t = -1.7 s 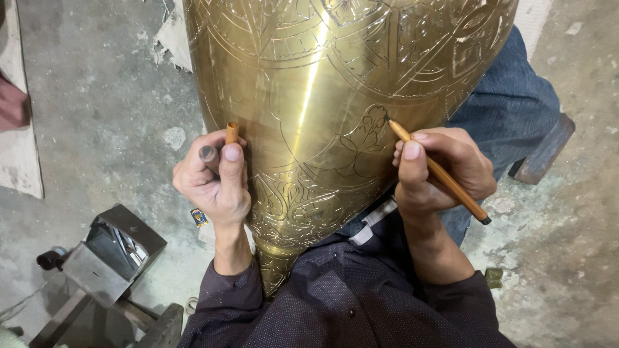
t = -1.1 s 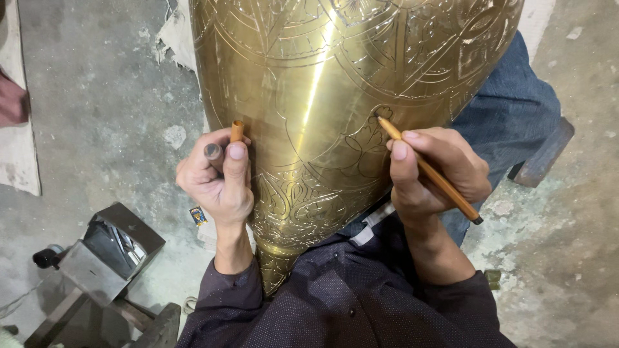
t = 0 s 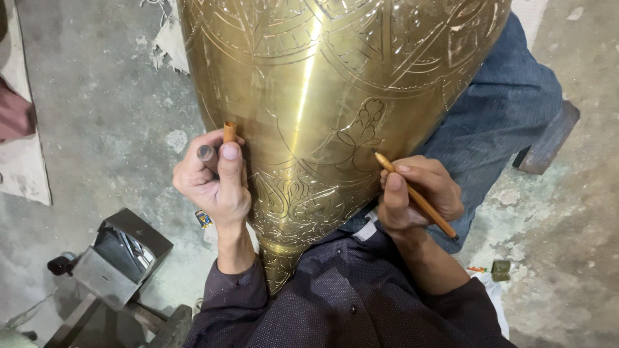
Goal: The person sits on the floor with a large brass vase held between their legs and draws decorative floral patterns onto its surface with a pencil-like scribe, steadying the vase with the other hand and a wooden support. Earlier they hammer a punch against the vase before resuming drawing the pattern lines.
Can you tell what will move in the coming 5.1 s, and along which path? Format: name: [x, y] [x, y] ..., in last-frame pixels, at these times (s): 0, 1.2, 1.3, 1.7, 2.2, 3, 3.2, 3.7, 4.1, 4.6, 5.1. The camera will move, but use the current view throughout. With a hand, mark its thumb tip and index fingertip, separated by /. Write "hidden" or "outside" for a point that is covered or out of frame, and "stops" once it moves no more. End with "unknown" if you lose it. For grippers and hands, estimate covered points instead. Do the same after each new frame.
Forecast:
orange marker pen: [416, 195] [411, 198] [411, 199] [411, 203] [412, 205] [418, 199] [403, 202] [397, 205] [392, 202] [389, 205] [387, 210]
right hand: [398, 172]/[402, 166] [390, 174]/[395, 168] [390, 174]/[395, 168] [387, 179]/[394, 174] [383, 180]/[391, 176] [393, 179]/[400, 171] [379, 177]/[387, 169] [377, 178]/[382, 170] [374, 174]/[377, 167] [367, 179]/[371, 169] [364, 184]/[368, 176]

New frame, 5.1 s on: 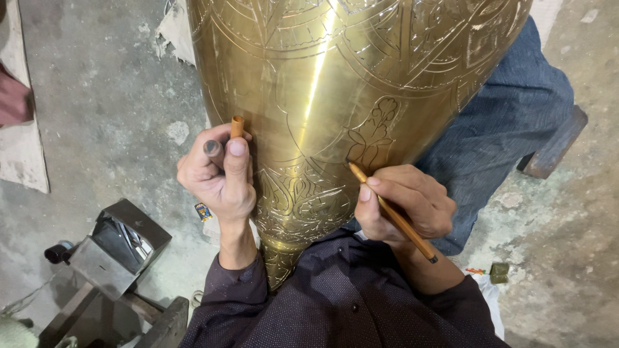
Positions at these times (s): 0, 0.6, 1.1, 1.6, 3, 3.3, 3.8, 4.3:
orange marker pen: [392, 211] [393, 214] [393, 206] [393, 212] [391, 211] [394, 207] [388, 204] [390, 192]
right hand: [369, 184]/[373, 175] [370, 187]/[373, 179] [373, 179]/[378, 169] [372, 183]/[377, 175] [368, 182]/[371, 174] [373, 178]/[377, 172] [367, 175]/[371, 166] [371, 166]/[377, 158]

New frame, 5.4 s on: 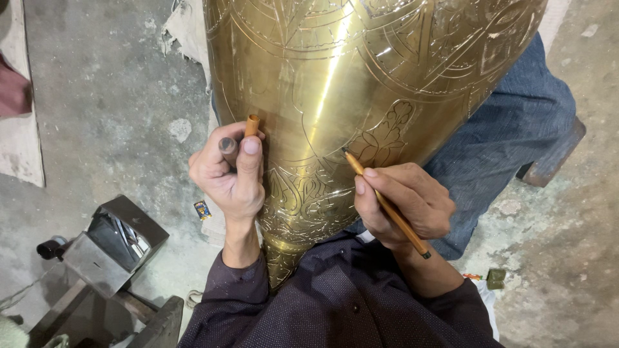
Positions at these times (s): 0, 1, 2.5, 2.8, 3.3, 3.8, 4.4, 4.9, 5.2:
large engraved brass vase: [350, 102] [350, 102] [350, 102] [350, 102] [350, 102] [335, 95] [334, 91] [336, 91] [338, 86]
orange marker pen: [387, 204] [371, 208] [434, 202] [461, 221] [467, 146] [424, 65] [272, 120] [406, 44] [261, 152]
orange pen cap: [252, 126] [251, 126] [234, 123] [244, 122] [253, 118] [250, 118] [224, 116] [214, 109] [210, 107]
dark metal punch: [228, 148] [226, 148] [210, 144] [219, 140] [228, 134] [226, 134] [204, 136] [196, 127] [192, 127]
left hand: [252, 133]/[257, 131] [251, 133]/[255, 132] [233, 133]/[240, 131] [243, 131]/[248, 128] [249, 127]/[257, 123] [248, 128]/[257, 123] [222, 125]/[233, 121] [209, 121]/[220, 115] [208, 118]/[223, 117]
right hand: [366, 175]/[370, 170] [346, 180]/[348, 182] [414, 186]/[415, 177] [464, 227]/[458, 186] [439, 157]/[477, 84] [377, 101]/outside [236, 158]/[245, 66] [354, 41]/outside [236, 175]/[238, 81]

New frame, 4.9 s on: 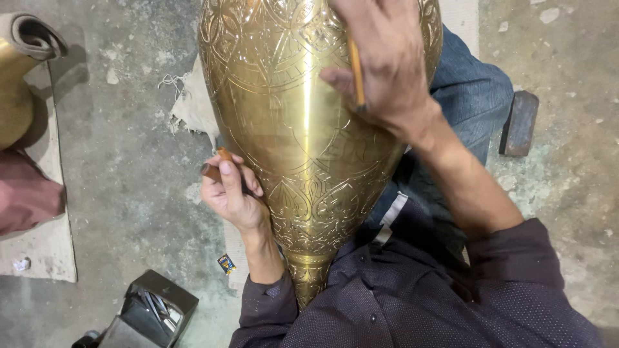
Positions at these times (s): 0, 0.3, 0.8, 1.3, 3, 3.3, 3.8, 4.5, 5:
orange marker pen: [355, 63] [268, 173] [337, 76] [332, 69] hidden [318, 145] [323, 62] [359, 73] [292, 64]
right hand: [318, 71]/outside [253, 197]/[240, 121] [303, 112]/[309, 32] [295, 101]/[301, 9] unknown

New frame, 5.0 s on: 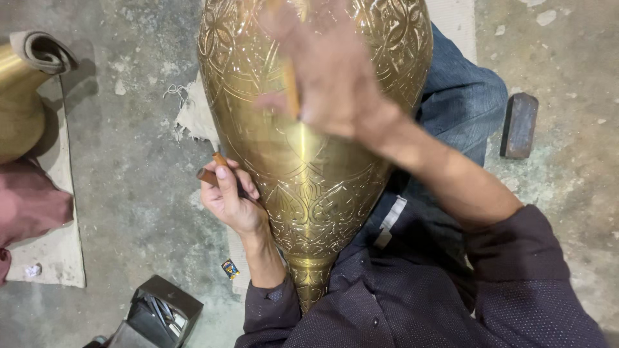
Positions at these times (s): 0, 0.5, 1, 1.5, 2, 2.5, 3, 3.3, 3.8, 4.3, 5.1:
large engraved brass vase: [313, 112] [314, 112] [314, 110] [313, 112] [321, 110] [328, 114] [314, 117] [319, 116] [295, 124] stops
orange marker pen: [288, 72] [271, 149] [401, 32] [308, 60] [500, 124] [493, 142] [382, 161] [327, 145] [319, 149] [317, 151] [324, 161]
orange pen cap: [220, 159] [224, 159] [222, 159] [219, 160] [233, 158] [202, 137] [219, 125] [232, 127] [243, 131] stops
dark metal punch: [208, 177] [212, 176] [210, 176] [208, 177] [221, 174] [193, 155] [213, 141] [229, 142] [241, 144] stops
left hand: [218, 168]/[228, 165] [223, 168]/[232, 165] [221, 168]/[228, 164] [219, 168]/[228, 165] [233, 167]/[238, 162] [204, 144]/[215, 145] [218, 131]/[227, 133] [231, 127]/[241, 134] [240, 129]/[247, 135] stops
right hand: [260, 101]/[272, 13] [257, 187]/[251, 113] [354, 51]/outside [288, 96]/[298, 21] [534, 122]/[474, 97] [481, 126]/[476, 120] [351, 149]/[353, 139] [299, 133]/[301, 128] [291, 131]/[292, 127] [288, 133]/[289, 130] [298, 144]/[296, 138]

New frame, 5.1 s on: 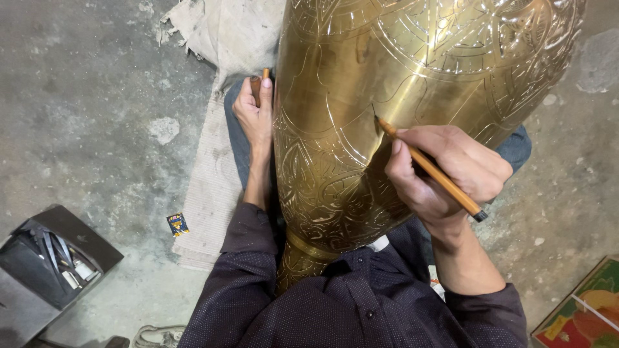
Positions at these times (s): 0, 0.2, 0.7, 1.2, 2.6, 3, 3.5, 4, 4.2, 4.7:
orange marker pen: [430, 168] [430, 175] [428, 192] [426, 206] [449, 187] [441, 193] [432, 201] [426, 206] [427, 206] [421, 172]
right hand: [402, 136]/[404, 129] [400, 143]/[406, 137] [401, 157]/[405, 156] [399, 169]/[403, 169] [431, 156]/[435, 148] [422, 159]/[423, 155] [409, 164]/[413, 164] [402, 169]/[404, 170] [403, 171]/[406, 170] [394, 140]/[400, 135]

